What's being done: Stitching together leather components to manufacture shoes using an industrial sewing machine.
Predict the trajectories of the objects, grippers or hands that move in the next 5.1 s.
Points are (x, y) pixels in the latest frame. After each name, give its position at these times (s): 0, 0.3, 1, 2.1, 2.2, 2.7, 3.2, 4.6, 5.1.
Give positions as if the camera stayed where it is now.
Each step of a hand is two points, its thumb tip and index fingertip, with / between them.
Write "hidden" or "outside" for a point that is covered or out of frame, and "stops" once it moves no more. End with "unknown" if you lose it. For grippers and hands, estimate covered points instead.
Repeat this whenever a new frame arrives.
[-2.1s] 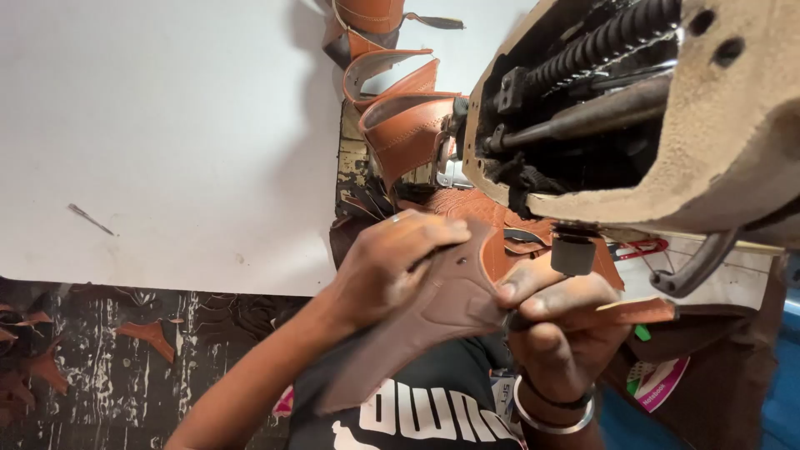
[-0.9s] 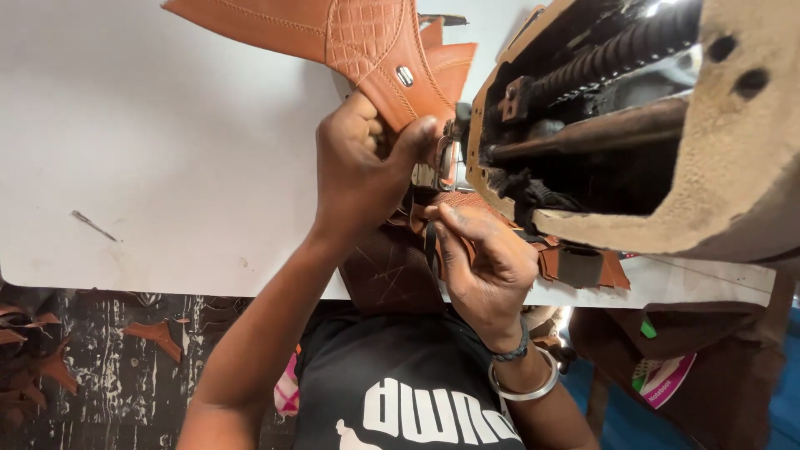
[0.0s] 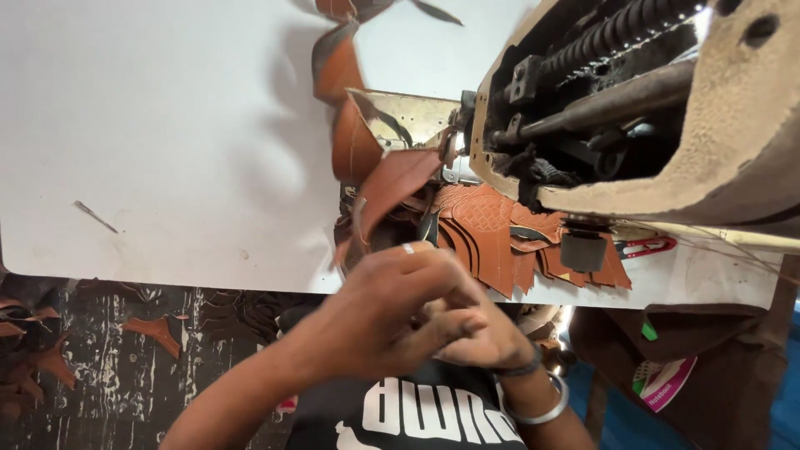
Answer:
brown leather sandal upper: (388, 194) (402, 170) (423, 191) (423, 114) stops
brown leather sandal upper: hidden hidden hidden hidden hidden (434, 310) (352, 126) (398, 182) (410, 196)
left hand: (473, 324)/(464, 311) (456, 294)/(455, 259) (430, 162)/(413, 174) (452, 211)/(446, 195) (446, 209)/(436, 204) (456, 271)/(478, 230) (425, 187)/(428, 202) (401, 191)/(439, 221) (461, 341)/(456, 293)
right hand: (443, 351)/(417, 273) (480, 301)/(450, 250) (404, 238)/(404, 247) (460, 232)/(460, 191) (459, 231)/(446, 197) (553, 333)/(552, 309) (446, 237)/(460, 212) (363, 301)/(346, 248) (444, 340)/(432, 266)

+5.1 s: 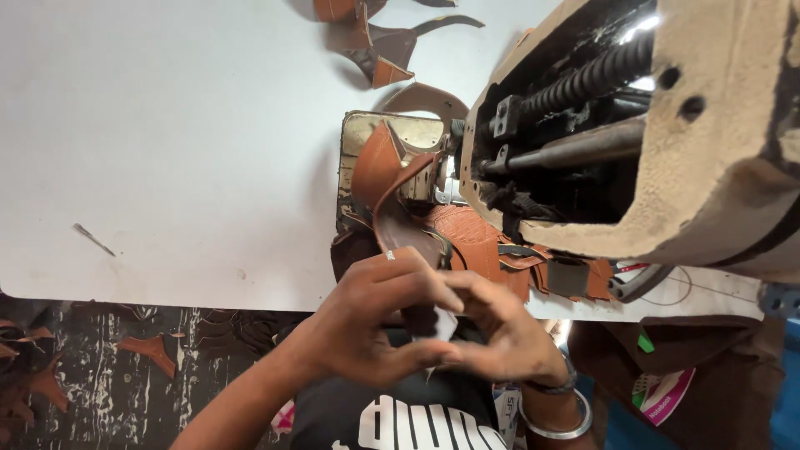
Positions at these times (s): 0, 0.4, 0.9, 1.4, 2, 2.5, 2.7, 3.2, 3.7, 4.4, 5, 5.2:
brown leather sandal upper: (402, 219) (434, 232) (428, 224) (424, 205) (422, 130) (409, 145) stops
brown leather sandal upper: hidden hidden hidden hidden hidden (448, 234) (431, 320) (355, 132) (349, 105) (371, 62) (387, 189) (385, 175)
left hand: (452, 355)/(448, 309) (432, 224)/(432, 228) (424, 193)/(418, 202) (424, 162)/(424, 176) (422, 153)/(404, 140) (403, 229)/(403, 210) (434, 276)/(461, 243) (419, 200)/(407, 167) (407, 176)/(396, 156) (421, 119)/(406, 99) (442, 291)/(447, 289) (437, 296)/(437, 277)
right hand: (438, 354)/(426, 282) (430, 258)/(420, 277) (409, 263)/(396, 257) (409, 241)/(403, 248) (464, 223)/(470, 205) (449, 255)/(460, 237) (513, 324)/(520, 301) (435, 252)/(438, 233) (438, 224)/(443, 202) (425, 244)/(422, 224) (392, 326)/(386, 301) (444, 286)/(434, 265)

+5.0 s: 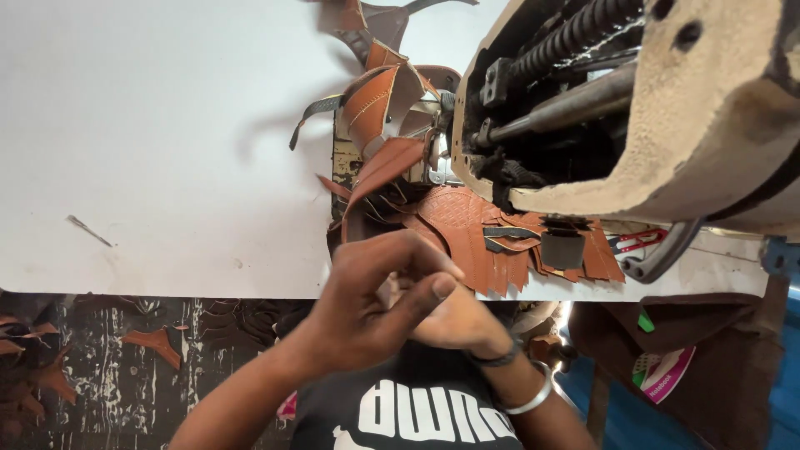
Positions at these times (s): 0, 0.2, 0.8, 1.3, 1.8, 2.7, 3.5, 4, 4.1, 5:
brown leather sandal upper: (381, 175) (378, 160) (418, 202) (423, 158) (393, 123) stops
brown leather sandal upper: hidden hidden hidden hidden hidden (371, 235) (353, 82) (367, 23) (354, 31) (387, 174)
left hand: (440, 279)/(446, 276) (435, 284)/(434, 264) (420, 172)/(412, 184) (422, 120)/(413, 148) (418, 190)/(415, 182) (430, 253)/(445, 247) (419, 160)/(407, 147) (425, 91)/(411, 81) (418, 99)/(408, 89) (438, 251)/(432, 247)
right hand: (391, 316)/(384, 291) (442, 274)/(432, 253) (398, 243)/(400, 250) (402, 209)/(398, 206) (436, 239)/(452, 227) (459, 299)/(492, 246) (428, 223)/(442, 197) (441, 207)/(444, 182) (430, 216)/(430, 199) (439, 260)/(454, 263)

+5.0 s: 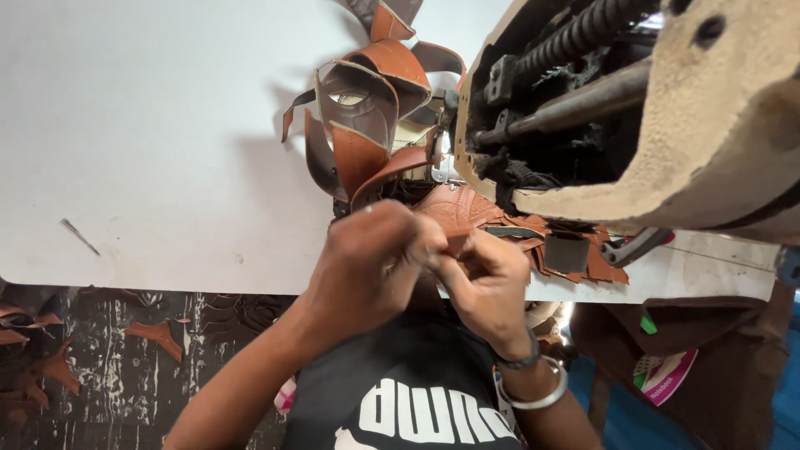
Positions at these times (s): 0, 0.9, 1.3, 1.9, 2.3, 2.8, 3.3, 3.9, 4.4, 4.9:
brown leather sandal upper: (390, 175) (432, 150) (298, 158) stops
brown leather sandal upper: hidden hidden hidden (448, 282) (352, 130) (351, 83) (350, 62) (303, 143) (393, 201) (390, 184)
left hand: (441, 253)/(435, 249) (423, 112)/(409, 140) (412, 166)/(402, 152) (431, 247)/(441, 210) (415, 202)/(411, 188) (417, 161)/(418, 152) (422, 135)/(425, 142) (382, 158)/(403, 161) (474, 313)/(463, 278) (444, 273)/(423, 233)
right hand: (441, 261)/(457, 265) (408, 205)/(404, 202) (428, 234)/(441, 203) (505, 295)/(501, 279) (430, 273)/(451, 231) (425, 221)/(440, 190) (439, 212)/(444, 192) (385, 263)/(389, 233) (423, 301)/(418, 263) (443, 265)/(462, 261)

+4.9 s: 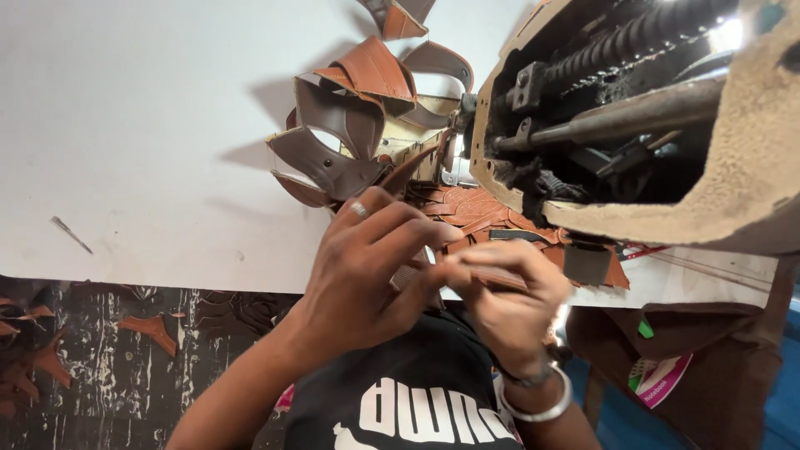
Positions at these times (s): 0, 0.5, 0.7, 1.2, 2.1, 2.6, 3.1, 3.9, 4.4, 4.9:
brown leather sandal upper: (322, 162) (322, 162) (322, 162) (322, 162) (299, 92) (301, 70) stops
brown leather sandal upper: (400, 181) (429, 212) (422, 213) (429, 194) (415, 146) stops
stack of brown leather uppers: (481, 219) (481, 219) (481, 219) (481, 219) (481, 219) (481, 219) (529, 254) (542, 267) (530, 286) (688, 361)
left hand: (460, 275)/(439, 233) (424, 185)/(413, 194) (420, 176)/(408, 188) (420, 152)/(414, 154) (354, 148)/(292, 88) (468, 320)/(469, 302) (472, 267)/(444, 235) (531, 244)/(528, 236) (484, 311)/(483, 288) (565, 432)/(611, 334)
right hand: (455, 264)/(474, 261) (397, 255)/(405, 239) (381, 267)/(403, 266) (387, 242)/(394, 239) (573, 273)/(580, 270) (590, 265)/(606, 263) (628, 260)/(633, 246) (592, 258)/(610, 234) (617, 288)/(626, 251) (582, 380)/(601, 297)

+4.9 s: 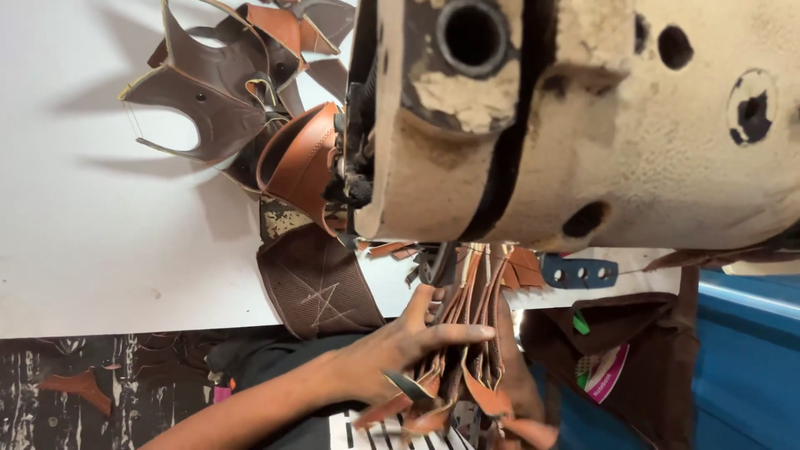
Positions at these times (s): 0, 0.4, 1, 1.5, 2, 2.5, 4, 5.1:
stack of brown leather uppers: (462, 337) (450, 263) (376, 276) (298, 241) stops
brown leather sandal upper: hidden hidden hidden hidden (250, 332) (191, 133) (222, 244) (288, 212)
left hand: (440, 430)/(481, 327) (450, 286)/(456, 254) (327, 294)/(339, 251) (364, 438)/(375, 392) (316, 387)/(296, 280) (268, 199)/(251, 173) (297, 260)/(327, 286) (268, 188)/(265, 196)
right hand: (466, 377)/(488, 293) (471, 278)/(514, 244) (397, 301)/(459, 246) (499, 266)/(497, 256) (418, 285)/(448, 258) (300, 241)/(310, 214) (249, 291)/(210, 281) (296, 245)/(297, 237)

